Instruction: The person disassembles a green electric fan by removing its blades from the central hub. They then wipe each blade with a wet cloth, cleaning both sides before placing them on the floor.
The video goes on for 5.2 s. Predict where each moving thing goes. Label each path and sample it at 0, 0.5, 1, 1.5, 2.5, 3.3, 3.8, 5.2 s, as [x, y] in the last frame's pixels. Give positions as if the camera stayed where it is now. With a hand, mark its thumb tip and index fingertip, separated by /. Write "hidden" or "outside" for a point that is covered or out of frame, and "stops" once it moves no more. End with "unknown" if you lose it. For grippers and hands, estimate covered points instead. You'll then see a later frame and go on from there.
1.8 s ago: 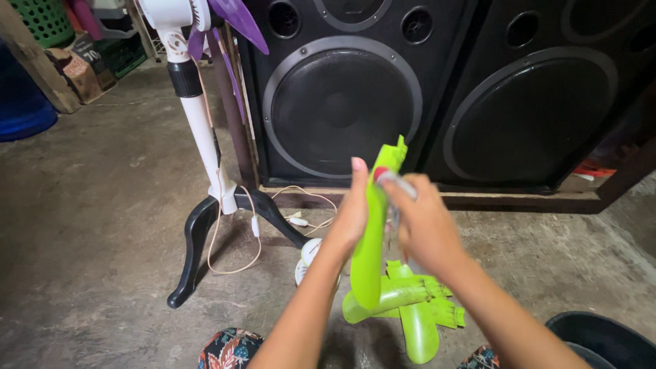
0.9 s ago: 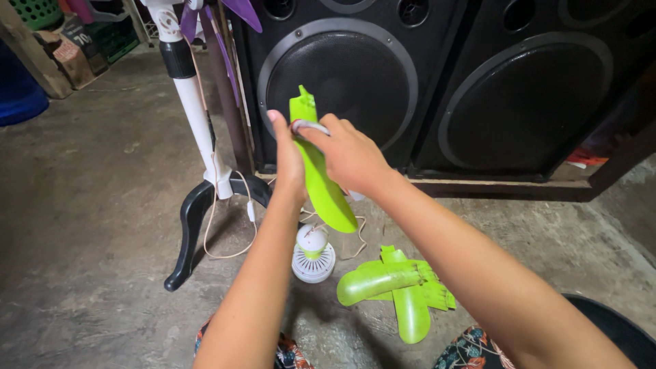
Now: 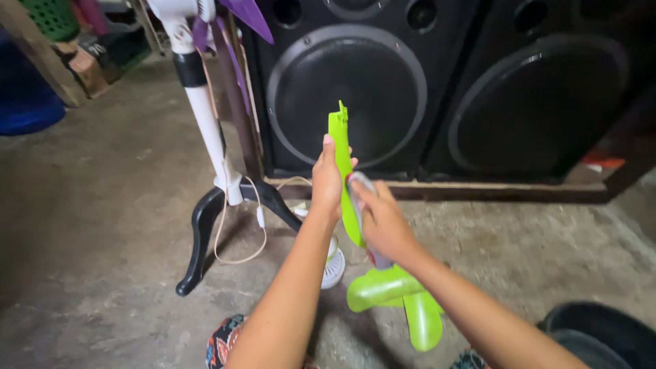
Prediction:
green fan blade: [345, 176] [364, 195] [372, 177] [379, 219] [380, 229] [377, 234] [375, 228] [333, 172]
grey patterned cloth: [363, 200] [376, 193] [383, 187] [397, 186] [405, 183] [388, 175] [387, 192] [391, 217]
left hand: [326, 138]/[347, 143] [347, 152]/[368, 158] [365, 148]/[380, 149] [369, 175]/[386, 170] [386, 200]/[382, 174] [354, 169]/[390, 174] [359, 181]/[381, 176] [288, 145]/[311, 130]
right hand: [365, 206]/[352, 185] [380, 196]/[371, 171] [380, 201]/[377, 171] [399, 200]/[392, 165] [410, 198]/[402, 168] [402, 198]/[380, 172] [392, 203]/[380, 174] [406, 240]/[386, 214]

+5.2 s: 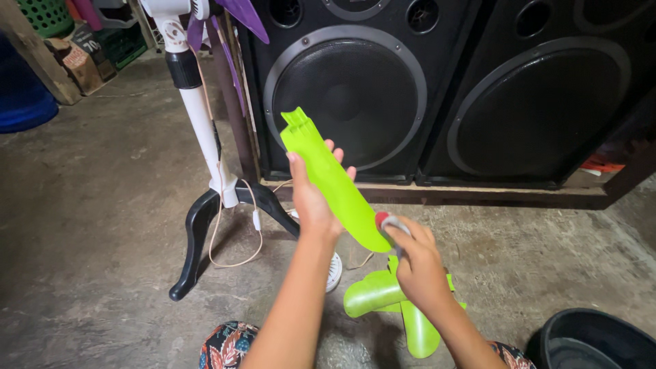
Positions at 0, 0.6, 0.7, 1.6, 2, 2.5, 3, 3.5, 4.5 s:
green fan blade: [334, 182] [336, 182] [355, 203] [359, 213] [333, 215] [360, 259] [362, 261] [367, 266] [361, 268]
grey patterned cloth: [393, 230] [384, 229] [389, 209] [406, 243] [390, 274] [371, 238] [371, 232] [388, 227] [393, 229]
left hand: [289, 156]/[313, 139] [297, 152]/[330, 136] [317, 164]/[340, 150] [352, 172]/[307, 164] [305, 158]/[281, 166] [341, 189]/[368, 174] [342, 187]/[374, 171] [372, 198]/[393, 194] [387, 193]/[403, 184]
right hand: [407, 254]/[387, 227] [396, 249]/[377, 224] [391, 229]/[382, 208] [385, 240]/[383, 224] [391, 257]/[376, 246] [360, 220]/[353, 192] [368, 222]/[365, 198] [402, 207]/[389, 184] [408, 198]/[398, 185]

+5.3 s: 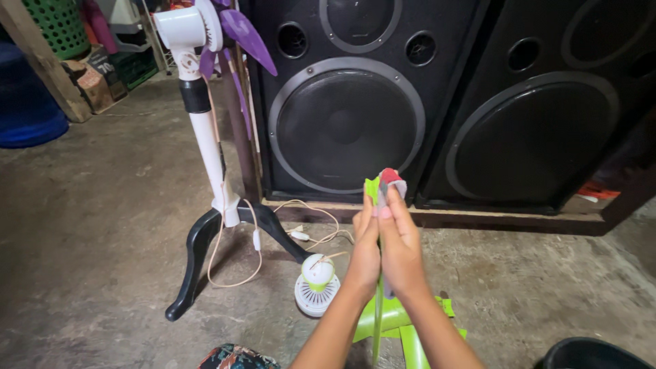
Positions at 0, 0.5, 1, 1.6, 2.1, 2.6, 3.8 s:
green fan blade: [379, 277] [352, 190] [322, 204] [333, 211] [348, 229] [346, 228] [358, 239]
grey patterned cloth: [390, 200] [377, 215] [368, 245] [396, 272] [403, 271] [401, 274] [391, 255]
left hand: [374, 212]/[372, 190] [374, 181]/[343, 164] [272, 159]/[302, 166] [261, 169]/[287, 143] [287, 185]/[321, 161] [287, 184]/[323, 160] [337, 182]/[360, 175]
right hand: [386, 211]/[388, 189] [366, 240]/[367, 215] [360, 278]/[346, 255] [416, 240]/[400, 224] [400, 239]/[404, 230] [392, 246]/[392, 230] [405, 239]/[397, 214]

